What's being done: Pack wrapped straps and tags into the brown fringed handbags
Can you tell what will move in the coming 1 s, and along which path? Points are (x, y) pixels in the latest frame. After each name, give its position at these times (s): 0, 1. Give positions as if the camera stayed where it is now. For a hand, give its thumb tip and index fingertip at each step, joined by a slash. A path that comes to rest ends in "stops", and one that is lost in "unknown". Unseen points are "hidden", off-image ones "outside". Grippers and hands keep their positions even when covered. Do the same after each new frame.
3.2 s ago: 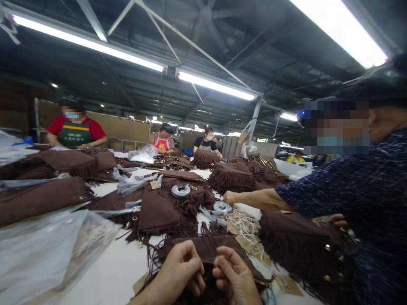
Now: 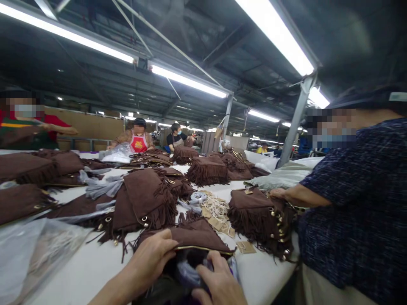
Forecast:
brown fringed handbag: (188, 241) (162, 245)
left hand: (173, 251)/(179, 259) (166, 272)/(169, 279)
right hand: (201, 284)/(196, 275) (202, 255)/(193, 229)

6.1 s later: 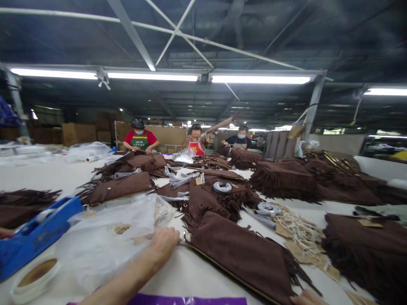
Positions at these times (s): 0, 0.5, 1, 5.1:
brown fringed handbag: (242, 258) (209, 239) (203, 241) (286, 252)
coiled strap in plastic wrap: (222, 186) (222, 186) (222, 186) (305, 290)
left hand: (174, 242)/(178, 246) (168, 272)/(163, 282) (118, 281)/(134, 252) (301, 283)/(294, 271)

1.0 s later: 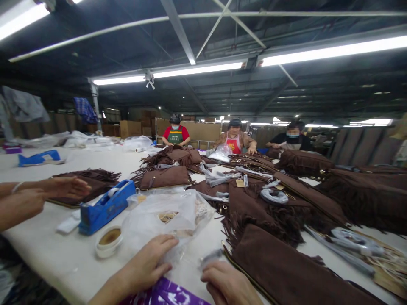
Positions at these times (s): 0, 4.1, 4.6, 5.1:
coiled strap in plastic wrap: (274, 196) outside outside hidden
left hand: (166, 266)/(179, 243) outside outside unknown

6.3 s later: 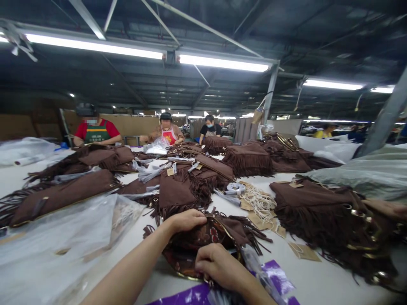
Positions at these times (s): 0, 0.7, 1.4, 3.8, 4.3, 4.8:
brown fringed handbag: (200, 241) (204, 234) (207, 226) (202, 226) (203, 227) (195, 222)
coiled strap in plastic wrap: (238, 292) (239, 293) (250, 298) (255, 285) (255, 285) (247, 273)
left hand: (211, 219)/(203, 228) (222, 258)/(226, 259) (224, 237)/(238, 241) (231, 232)/(243, 231) unknown
right hand: (203, 265)/(197, 276) (235, 260)/(233, 271) (241, 273)/(241, 282) (249, 239)/(243, 240) (246, 238)/(240, 237) (243, 237)/(248, 246)

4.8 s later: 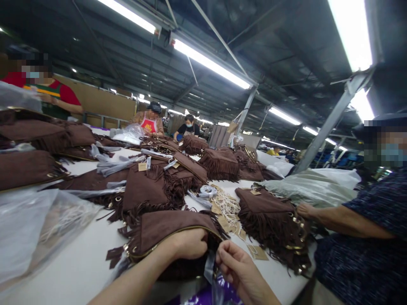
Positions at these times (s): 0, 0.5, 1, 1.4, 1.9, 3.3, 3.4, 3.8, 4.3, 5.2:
brown fringed handbag: (173, 237) (178, 233) (179, 232) (179, 232) (181, 232) (185, 249) (187, 244) (185, 243) (183, 242) (186, 246)
coiled strap in plastic wrap: (219, 290) (219, 276) (218, 278) (218, 282) (218, 285) (204, 277) (203, 276) (186, 264) hidden hidden
right hand: (218, 249)/(221, 257) (228, 259)/(224, 259) (227, 249)/(221, 247) (223, 254)/(218, 254) (222, 255)/(217, 261) unknown

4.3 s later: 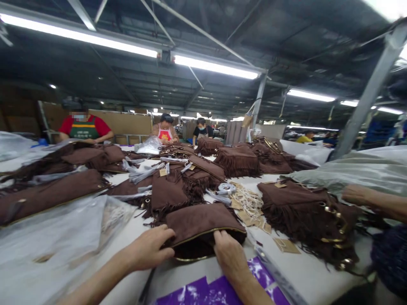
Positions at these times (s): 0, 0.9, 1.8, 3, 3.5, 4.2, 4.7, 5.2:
brown fringed handbag: (200, 230) (201, 231) (193, 236) (178, 192) (175, 244) (177, 240) (172, 243) (168, 242)
brown cardboard hang tag: (287, 246) (287, 246) (287, 246) (287, 246) (299, 254) (326, 273) outside outside
left hand: (169, 253)/(174, 250) (169, 267)/(169, 266) (149, 250)/(163, 235) (182, 167)/(185, 166) (151, 261)/(173, 250) (269, 269)/(273, 239) (269, 263)/(275, 268) (250, 255)/(255, 255)

